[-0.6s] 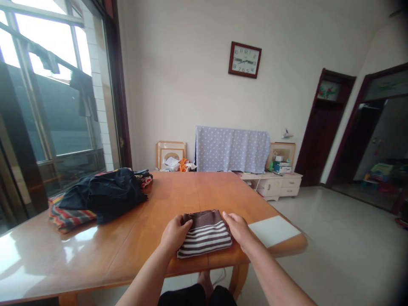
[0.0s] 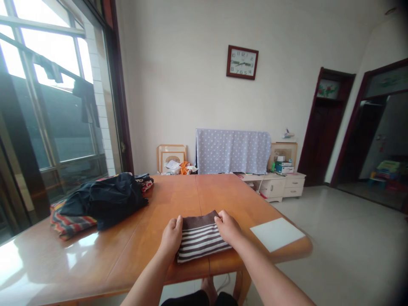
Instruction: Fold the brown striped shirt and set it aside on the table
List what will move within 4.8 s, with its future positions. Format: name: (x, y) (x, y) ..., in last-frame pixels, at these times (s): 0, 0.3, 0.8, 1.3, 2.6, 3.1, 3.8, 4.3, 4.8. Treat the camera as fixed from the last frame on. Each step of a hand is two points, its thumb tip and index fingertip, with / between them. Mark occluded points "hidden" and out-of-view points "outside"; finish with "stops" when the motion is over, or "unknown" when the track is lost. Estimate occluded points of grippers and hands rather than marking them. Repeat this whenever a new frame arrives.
brown and white striped shirt: (202, 236) (205, 235) (205, 237) (211, 235) (214, 237) (213, 237) (214, 235) (214, 235) (215, 238)
left hand: (182, 216)/(183, 227) (188, 220)/(188, 220) (185, 227)/(180, 217) (210, 231)/(211, 221) (210, 227)/(215, 218) (213, 224)/(221, 224) (210, 221)/(216, 220) (210, 222)/(217, 221) (212, 224)/(221, 218)
right hand: (218, 218)/(219, 221) (218, 218)/(220, 222) (217, 219)/(218, 224) (220, 215)/(220, 220) (225, 230)/(222, 232) (238, 225)/(234, 230) (231, 235)/(226, 227) (230, 240)/(225, 231) (228, 235)/(221, 226)

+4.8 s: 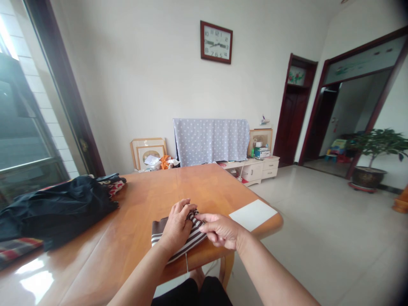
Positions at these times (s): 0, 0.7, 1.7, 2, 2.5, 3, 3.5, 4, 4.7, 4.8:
left hand: (187, 221)/(197, 212) (186, 223)/(195, 211) (190, 217)/(191, 216) (190, 214)/(186, 206) (193, 222)/(199, 222) (192, 225)/(197, 217) (190, 226)/(192, 216) (192, 229)/(193, 218) (189, 230)/(189, 216) (188, 229)/(188, 216)
right hand: (202, 230)/(196, 221) (199, 220)/(199, 221) (199, 236)/(204, 237) (201, 233)/(206, 238) (202, 231)/(208, 238) (199, 216)/(205, 225) (193, 217)/(196, 222) (198, 218)/(200, 221) (192, 211)/(196, 216) (192, 210)/(196, 216)

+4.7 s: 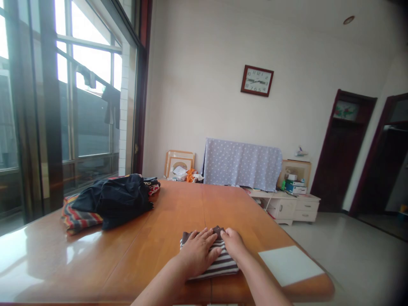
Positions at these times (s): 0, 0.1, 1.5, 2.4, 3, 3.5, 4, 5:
brown and white striped shirt: (214, 255) (213, 254) (203, 249) (209, 257) (204, 259) (209, 258) (215, 253) (218, 256)
left hand: (221, 251)/(219, 237) (221, 251)/(218, 236) (219, 250)/(217, 229) (218, 251)/(216, 232) (200, 244)/(199, 233) (216, 252)/(214, 232) (219, 281)/(215, 241) (216, 267)/(224, 245)
right hand: (221, 232)/(225, 239) (221, 232)/(224, 239) (205, 233)/(207, 227) (206, 230)/(208, 226) (205, 237)/(207, 230) (208, 237)/(207, 228) unknown

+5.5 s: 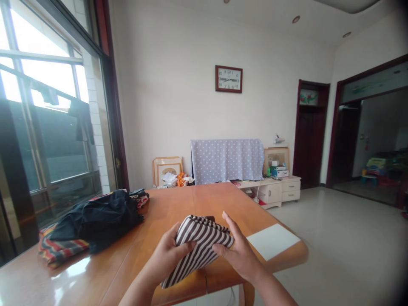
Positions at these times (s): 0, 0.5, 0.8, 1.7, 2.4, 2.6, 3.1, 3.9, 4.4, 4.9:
brown and white striped shirt: (198, 247) (197, 262) (198, 266) (206, 265) (207, 284) (204, 279) (204, 242) (204, 246) stops
left hand: (195, 242)/(196, 228) (185, 257)/(192, 242) (189, 252)/(194, 241) (192, 242)/(202, 246) (197, 257)/(201, 248) (191, 254)/(192, 246) (188, 235)/(186, 229) (176, 256)/(179, 248) (187, 245)/(185, 243) (188, 256)/(188, 243)
right hand: (218, 246)/(226, 214) (221, 248)/(217, 221) (218, 237)/(211, 231) (217, 251)/(212, 242) (217, 271)/(205, 249) (222, 282)/(210, 252) (225, 242)/(218, 235) (230, 253)/(223, 244) (227, 250)/(221, 238) (224, 247)/(218, 238)

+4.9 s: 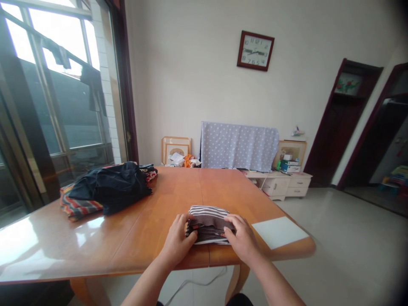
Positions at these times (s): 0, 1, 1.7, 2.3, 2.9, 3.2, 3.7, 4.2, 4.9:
left hand: (194, 232)/(194, 220) (187, 227)/(192, 226) (203, 226)/(209, 223) (208, 232)/(208, 218) (191, 226)/(197, 220) (189, 227)/(193, 218) (186, 222)/(191, 214) (188, 218)/(189, 210) (209, 215)/(206, 206)
right hand: (229, 229)/(224, 220) (213, 212)/(209, 212) (212, 227)/(207, 216) (215, 211)/(207, 203) (213, 232)/(200, 217) (211, 230)/(198, 221) (212, 236)/(200, 223) stops

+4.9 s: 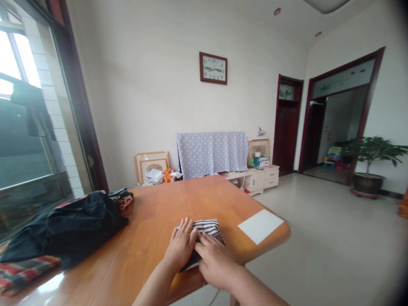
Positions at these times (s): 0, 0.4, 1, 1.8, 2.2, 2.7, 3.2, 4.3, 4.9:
brown and white striped shirt: (201, 238) (204, 241) (204, 239) (204, 239) (198, 242) (197, 240) (200, 241) (194, 246) (196, 243)
right hand: (200, 256)/(190, 240) (223, 214)/(221, 224) (214, 214)/(215, 221) (211, 213)/(211, 216) (196, 230)/(199, 220) (197, 234)/(203, 219) (208, 242)/(215, 225) (191, 235)/(197, 221) (186, 238)/(191, 224)

